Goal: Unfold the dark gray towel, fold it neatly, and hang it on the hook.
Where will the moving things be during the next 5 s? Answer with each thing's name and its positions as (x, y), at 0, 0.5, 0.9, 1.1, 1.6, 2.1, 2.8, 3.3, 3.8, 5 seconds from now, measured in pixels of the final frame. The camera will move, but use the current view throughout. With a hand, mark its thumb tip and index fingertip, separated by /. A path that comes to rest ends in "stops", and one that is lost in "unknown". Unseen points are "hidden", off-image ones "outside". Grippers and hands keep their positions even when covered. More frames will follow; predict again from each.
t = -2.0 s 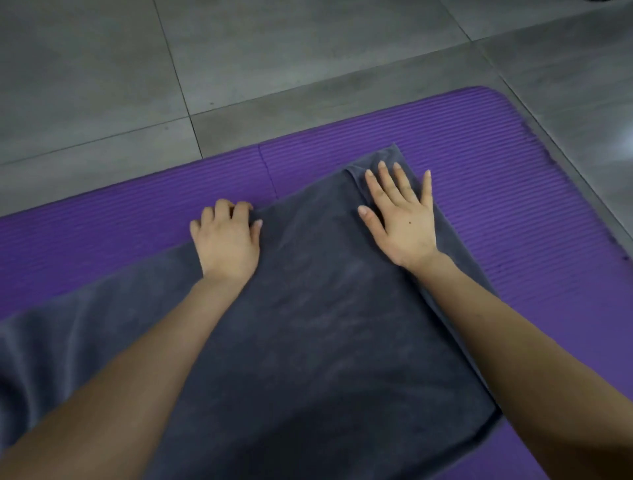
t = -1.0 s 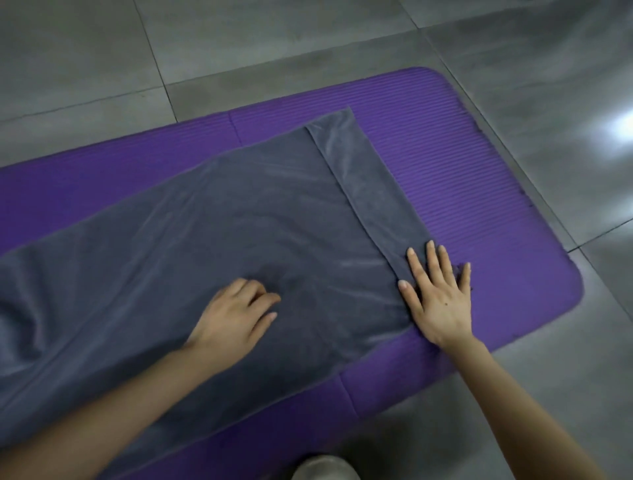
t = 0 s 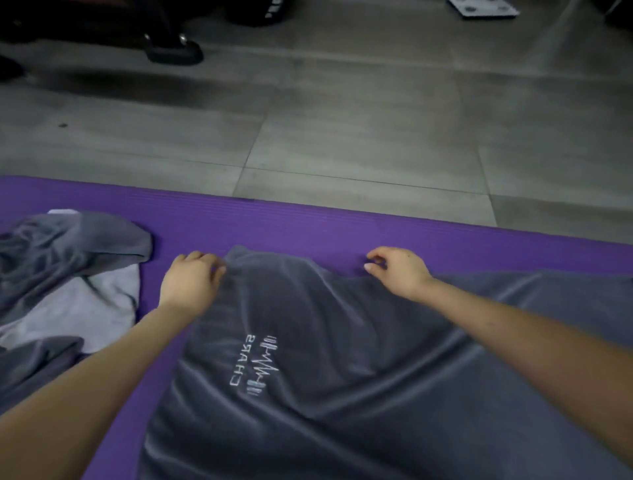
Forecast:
dark gray towel with white logo: (415, 386) (391, 380) (383, 371) (384, 373) (389, 378) (387, 407) (365, 380) (309, 384) (331, 387) (586, 372)
left hand: (218, 267)/(214, 268) (234, 249)/(227, 247) (205, 239)/(199, 239) (181, 300)/(174, 296) (148, 475)/(138, 476) (104, 459)/(108, 455) (129, 446)/(124, 448) (147, 426)/(133, 421) (153, 413)/(159, 400) outside
right hand: (364, 262)/(367, 252) (358, 277)/(363, 273) (357, 243)/(361, 241) (349, 286)/(351, 285) outside/(303, 467) outside/(252, 451) (260, 352)/(255, 343) (208, 239)/(221, 219) (241, 224)/(248, 229) outside

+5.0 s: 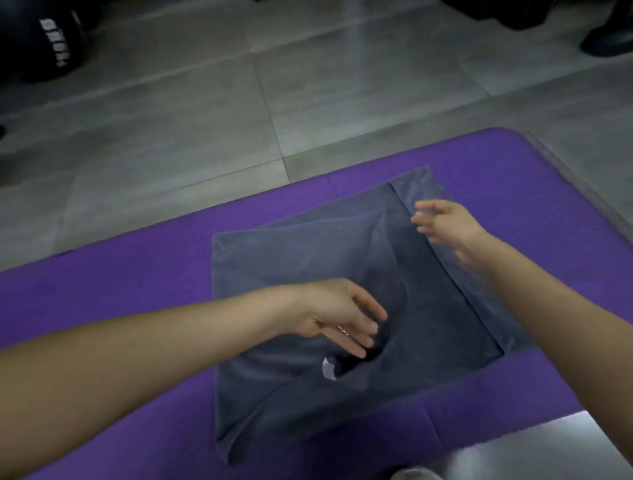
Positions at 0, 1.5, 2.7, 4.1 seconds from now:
dark gray towel with white logo: (346, 272) (383, 296) (364, 291) (363, 295)
left hand: (372, 329)/(385, 319) (427, 172)/(422, 159) (339, 414)/(345, 401) (311, 328)/(320, 326)
right hand: (415, 216)/(412, 207) (519, 285)/(520, 274) (536, 314)/(540, 311) (498, 287)/(495, 278)

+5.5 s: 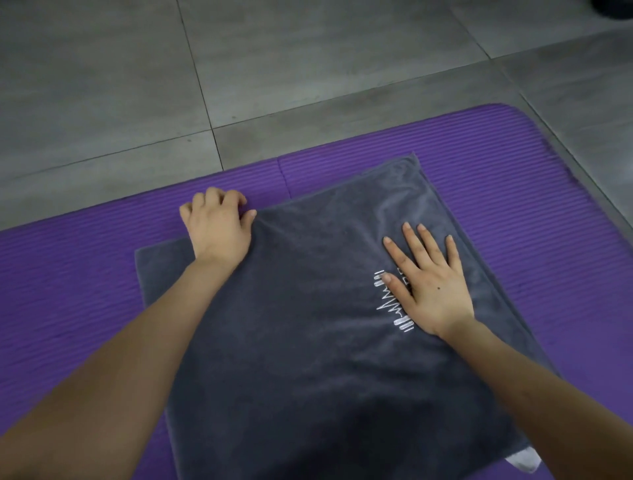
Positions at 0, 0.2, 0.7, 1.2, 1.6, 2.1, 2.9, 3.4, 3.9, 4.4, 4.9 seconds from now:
dark gray towel with white logo: (326, 327) (335, 331) (328, 334) (324, 334) (270, 432) (266, 405) (272, 379) (274, 386) (270, 387) (253, 398) (251, 409)
left hand: (248, 209)/(238, 205) (304, 264)/(303, 242) (362, 397)/(353, 357) (327, 408)/(312, 358) outside outside (225, 410)/(226, 408) (246, 438)/(234, 415) (243, 442)/(231, 417) (191, 478)/(180, 464) outside
right hand: (386, 270)/(389, 239) (386, 271)/(389, 239) (482, 329)/(503, 304) (549, 380)/(555, 374) outside (230, 406)/(231, 418) (208, 253)/(219, 224) (230, 244)/(229, 209) (230, 243)/(241, 211) (153, 270)/(180, 236) (171, 278)/(171, 260)

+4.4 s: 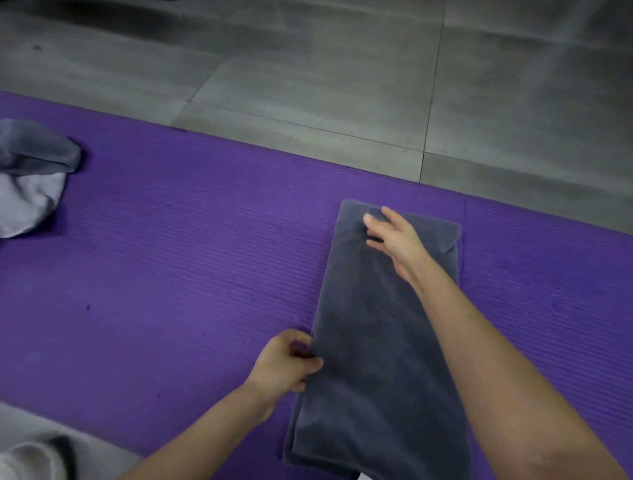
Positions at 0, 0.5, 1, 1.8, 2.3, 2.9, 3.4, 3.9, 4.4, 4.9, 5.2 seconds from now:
dark gray towel with white logo: (381, 341) (385, 345) (387, 340) (287, 298) (284, 309) (291, 302) (334, 377) (337, 343) (336, 342) (338, 336) (338, 333)
left hand: (324, 359)/(319, 346) (316, 391)/(306, 375) (313, 410)/(299, 387) (284, 341)/(287, 327) (322, 388)/(322, 354) (211, 413)/(238, 363) (217, 334)/(214, 340) (228, 281)/(223, 289) (286, 325)/(301, 301) (321, 339)/(323, 310) (344, 378)/(340, 345)
right hand: (362, 219)/(378, 209) (375, 230)/(373, 220) (460, 327)/(480, 316) (401, 311)/(412, 310) (413, 303)/(420, 287) (371, 336)/(368, 335) (435, 445)/(432, 406) (455, 331)/(463, 343) (407, 345)/(412, 319) (350, 398)/(348, 342) (365, 368)/(354, 352)

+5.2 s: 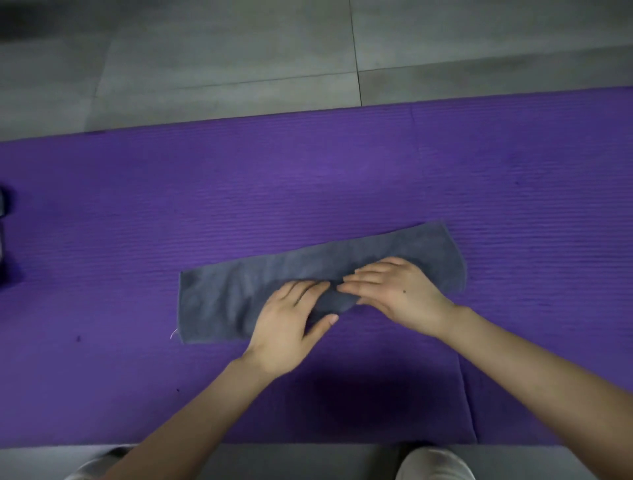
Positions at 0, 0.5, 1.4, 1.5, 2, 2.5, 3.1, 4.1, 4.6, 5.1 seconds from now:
dark gray towel with white logo: (321, 277) (319, 296) (330, 209) (312, 191) (312, 180) (295, 200) hidden hidden hidden hidden
left hand: (337, 314)/(327, 288) (354, 243)/(340, 191) (318, 134)/(245, 31) (302, 134)/(256, 41) (297, 182)/(287, 109) (274, 224)/(279, 171) unknown
right hand: (354, 299)/(342, 289) (392, 173)/(396, 166) (375, 120)/(393, 63) (337, 127)/(347, 27) (318, 189)/(314, 111) (296, 219)/(312, 176) unknown

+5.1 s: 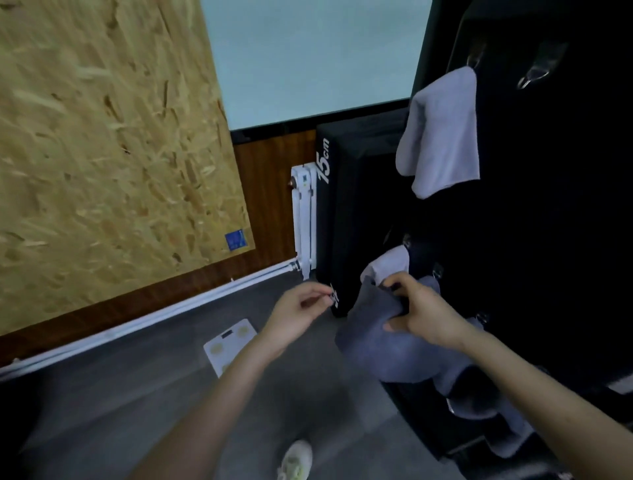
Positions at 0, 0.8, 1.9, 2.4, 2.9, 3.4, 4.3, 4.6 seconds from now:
dark gray towel with white logo: (384, 341) (463, 176) (507, 134) (491, 137) (486, 142) (492, 129) hidden hidden
left hand: (331, 298)/(336, 290) (475, 127)/(474, 110) (502, 79)/(489, 88) (509, 73)/(520, 85) (494, 78)/(516, 81) (500, 94)/(509, 104) unknown
right hand: (385, 325)/(382, 287) (486, 164)/(493, 130) (560, 71)/(557, 46) (530, 97)/(527, 78) (522, 101)/(518, 81) (536, 154)/(524, 154) outside unknown

